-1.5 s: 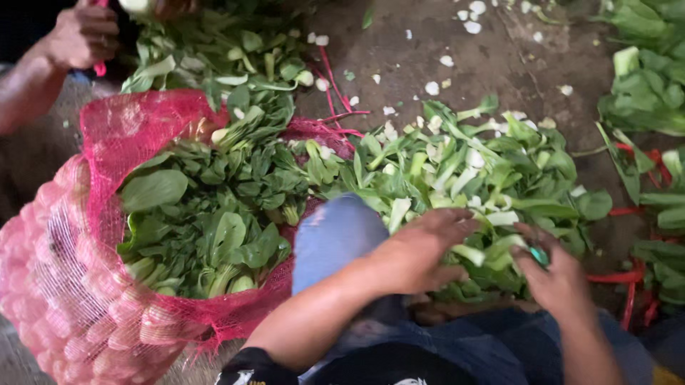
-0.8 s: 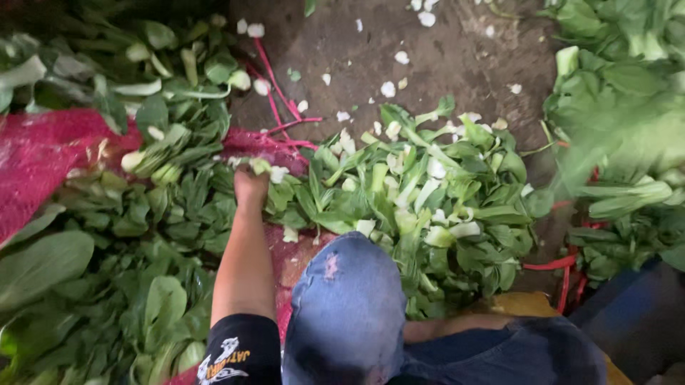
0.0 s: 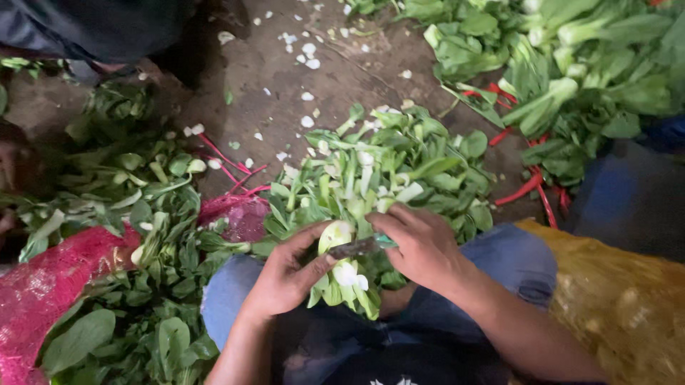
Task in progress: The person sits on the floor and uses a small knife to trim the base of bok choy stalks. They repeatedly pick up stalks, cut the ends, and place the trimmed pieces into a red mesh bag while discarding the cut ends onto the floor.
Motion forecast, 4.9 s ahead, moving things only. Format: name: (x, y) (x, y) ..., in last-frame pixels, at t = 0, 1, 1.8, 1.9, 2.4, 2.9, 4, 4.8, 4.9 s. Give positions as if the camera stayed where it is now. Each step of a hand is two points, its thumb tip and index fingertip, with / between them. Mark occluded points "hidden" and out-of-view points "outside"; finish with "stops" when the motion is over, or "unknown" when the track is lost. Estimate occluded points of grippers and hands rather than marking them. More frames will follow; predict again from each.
small green-handled knife: (369, 244) (409, 249) (462, 164) (461, 168) (455, 193) (415, 213) (334, 187) (393, 206) (397, 212)
bok choy head: (338, 244) (354, 268) (448, 199) hidden hidden hidden hidden hidden hidden
bok choy head: hidden hidden hidden hidden hidden (193, 264) (315, 204) (360, 218) (371, 228)
left hand: (332, 261)/(338, 229) (352, 280)/(352, 250) (220, 278)/(211, 267) (200, 283)/(193, 277) (243, 254)/(231, 238) (224, 276)/(226, 269) (264, 205)/(262, 196) (331, 248)/(316, 203) (362, 264)/(353, 203)
right hand: (388, 242)/(368, 216) (391, 258)/(383, 234) (445, 197)/(447, 185) (443, 170)/(449, 155) (435, 192)/(438, 176) (400, 215)/(400, 198) (338, 173)/(314, 201) (370, 230)/(369, 202) (382, 247)/(376, 212)

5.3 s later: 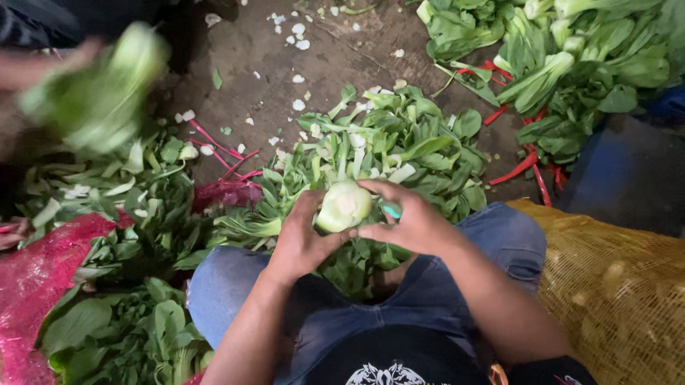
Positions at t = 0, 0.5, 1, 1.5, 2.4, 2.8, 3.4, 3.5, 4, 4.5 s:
small green-handled knife: (386, 209) (372, 220) (498, 54) (313, 194) (356, 210) (333, 229) (342, 234) (344, 232) (376, 201) (371, 220)
bok choy head: (344, 210) (350, 225) hidden hidden hidden hidden hidden hidden hidden hidden
bok choy head: hidden hidden hidden hidden (305, 226) (314, 234) (320, 239) (320, 236) (318, 226) (374, 246)
left hand: (352, 235)/(330, 194) (348, 251)/(330, 203) (233, 198)/(219, 183) (228, 204)/(220, 198) (314, 239)/(303, 207) (319, 246)/(311, 213) (324, 255)/(319, 225) (323, 254)/(318, 222) (323, 239)/(308, 208) (290, 221)/(266, 193)
right hand: (366, 235)/(366, 186) (368, 248)/(357, 203) (460, 61)/(464, 58) (318, 199)/(307, 182) (332, 217)/(332, 197) (342, 232)/(331, 211) (349, 232)/(336, 215) (349, 232)/(337, 216) (358, 224)/(351, 224) (370, 233)/(363, 219)

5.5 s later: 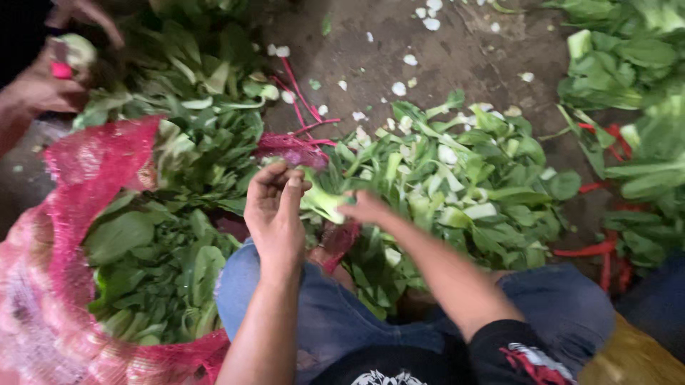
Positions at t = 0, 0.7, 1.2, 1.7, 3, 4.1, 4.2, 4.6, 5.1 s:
small green-handled knife: hidden (474, 266) (435, 277) (475, 263) (487, 221) (501, 218) (480, 226) hidden hidden
bok choy head: (319, 199) (440, 298) (447, 307) (437, 306) (448, 292) (506, 222) (470, 224) hidden hidden
left hand: (297, 180)/(287, 166) (406, 273)/(398, 214) (398, 280)/(404, 216) (388, 270)/(393, 204) (405, 280)/(403, 227) (399, 251)/(394, 209) (370, 236)/(362, 200) (223, 233)/(214, 227) (244, 255)/(201, 220)
right hand: (334, 209)/(340, 198) (449, 271)/(452, 252) (444, 281)/(442, 254) (460, 263)/(460, 245) (486, 234)/(486, 224) (470, 225)/(497, 197) (459, 222)/(469, 204) (534, 183)/(551, 168) (537, 199)/(547, 191)

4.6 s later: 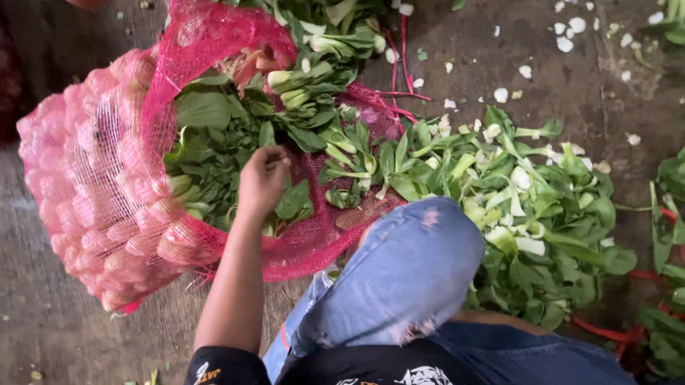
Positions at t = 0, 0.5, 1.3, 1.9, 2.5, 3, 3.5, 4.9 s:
small green-handled knife: hidden hidden (598, 278) (589, 274) (576, 273) (394, 188) (520, 205) (487, 310)
bunch of bok choy: (230, 160) (230, 160) (235, 145) (285, 150) (373, 165) (373, 153) (440, 195) (440, 195)
bok choy head: hidden hidden hidden hidden hidden hidden (476, 155) (466, 294)
left hand: (290, 159)/(284, 149) (292, 189)/(269, 139) (273, 178)/(267, 163) (295, 157)/(292, 139) (349, 146)/(338, 134) (343, 149)/(322, 137) (412, 219)/(441, 175) (455, 322)/(479, 271)
right hand: (602, 249)/(627, 243) (597, 265)/(609, 263) (577, 267)/(597, 264) (570, 265)/(582, 263) (557, 274)/(567, 271) (378, 198)/(400, 174) (491, 196)/(504, 185) (501, 318)/(501, 293)

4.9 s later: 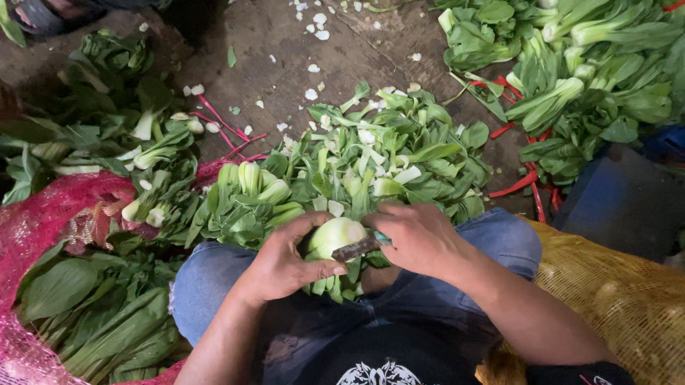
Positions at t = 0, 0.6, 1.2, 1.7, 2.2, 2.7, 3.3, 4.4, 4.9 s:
small green-handled knife: (370, 244) (377, 220) (396, 209) (620, 84) (416, 184) (388, 182) (380, 239) (388, 201) (374, 216)
bok choy head: (336, 246) (351, 223) (366, 239) hidden hidden hidden hidden hidden hidden
single bok choy leaf: hidden hidden (191, 158) (207, 135) stops
bok choy head: hidden hidden hidden hidden hidden (274, 241) (326, 221) (340, 231) (344, 209)
left hand: (343, 272)/(335, 223) (349, 244)/(336, 206) (204, 179)/(166, 165) (275, 201)/(259, 180) (301, 200)/(296, 186) (303, 208)/(294, 190) (334, 228)/(311, 190) (340, 242)/(326, 204) (345, 239)/(315, 190)
right hand: (384, 240)/(368, 224) (356, 250)/(353, 196) (382, 234)/(391, 202) (578, 69)/(587, 62) (396, 186)/(399, 176) (379, 188)/(380, 179) (389, 239)/(374, 215) (408, 211)/(403, 203) (347, 230)/(357, 192)

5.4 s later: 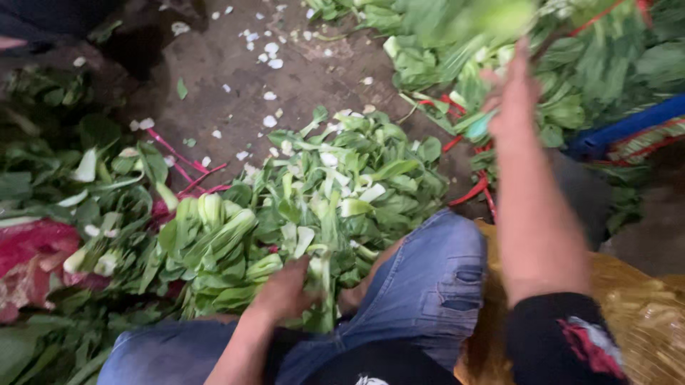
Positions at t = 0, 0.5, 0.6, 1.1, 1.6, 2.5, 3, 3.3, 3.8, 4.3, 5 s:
small green-handled knife: (512, 86) (423, 170) (414, 171) (377, 183) (362, 216) (333, 266) (395, 172) (386, 186) (378, 163) (420, 181) hidden
bok choy head: hidden hidden hidden (260, 283) (275, 234) (314, 268) (356, 161) (351, 198) (338, 170) (382, 138) (333, 201)
bok choy head: hidden hidden hidden hidden hidden hidden (275, 258) (264, 247) (255, 212) (204, 124) (186, 165)
left hand: (317, 293)/(307, 257) (270, 262)/(267, 250) (275, 263)/(274, 253) (275, 265)/(270, 248) (286, 255)/(261, 205) (313, 279)/(289, 216) (278, 248)/(257, 246) (282, 255)/(253, 254) (295, 230)/(258, 202) (172, 164)/(182, 159) (163, 172)/(112, 154)
right hand: (526, 40)/(508, 54) (400, 168)/(397, 164) (393, 173)/(390, 169) (361, 190)/(362, 181) (354, 219)/(349, 204) (324, 296)/(302, 249) (373, 175)/(398, 148) (364, 191)/(372, 168) (357, 167)/(366, 147) (417, 139)/(413, 145) (354, 189)/(368, 172)

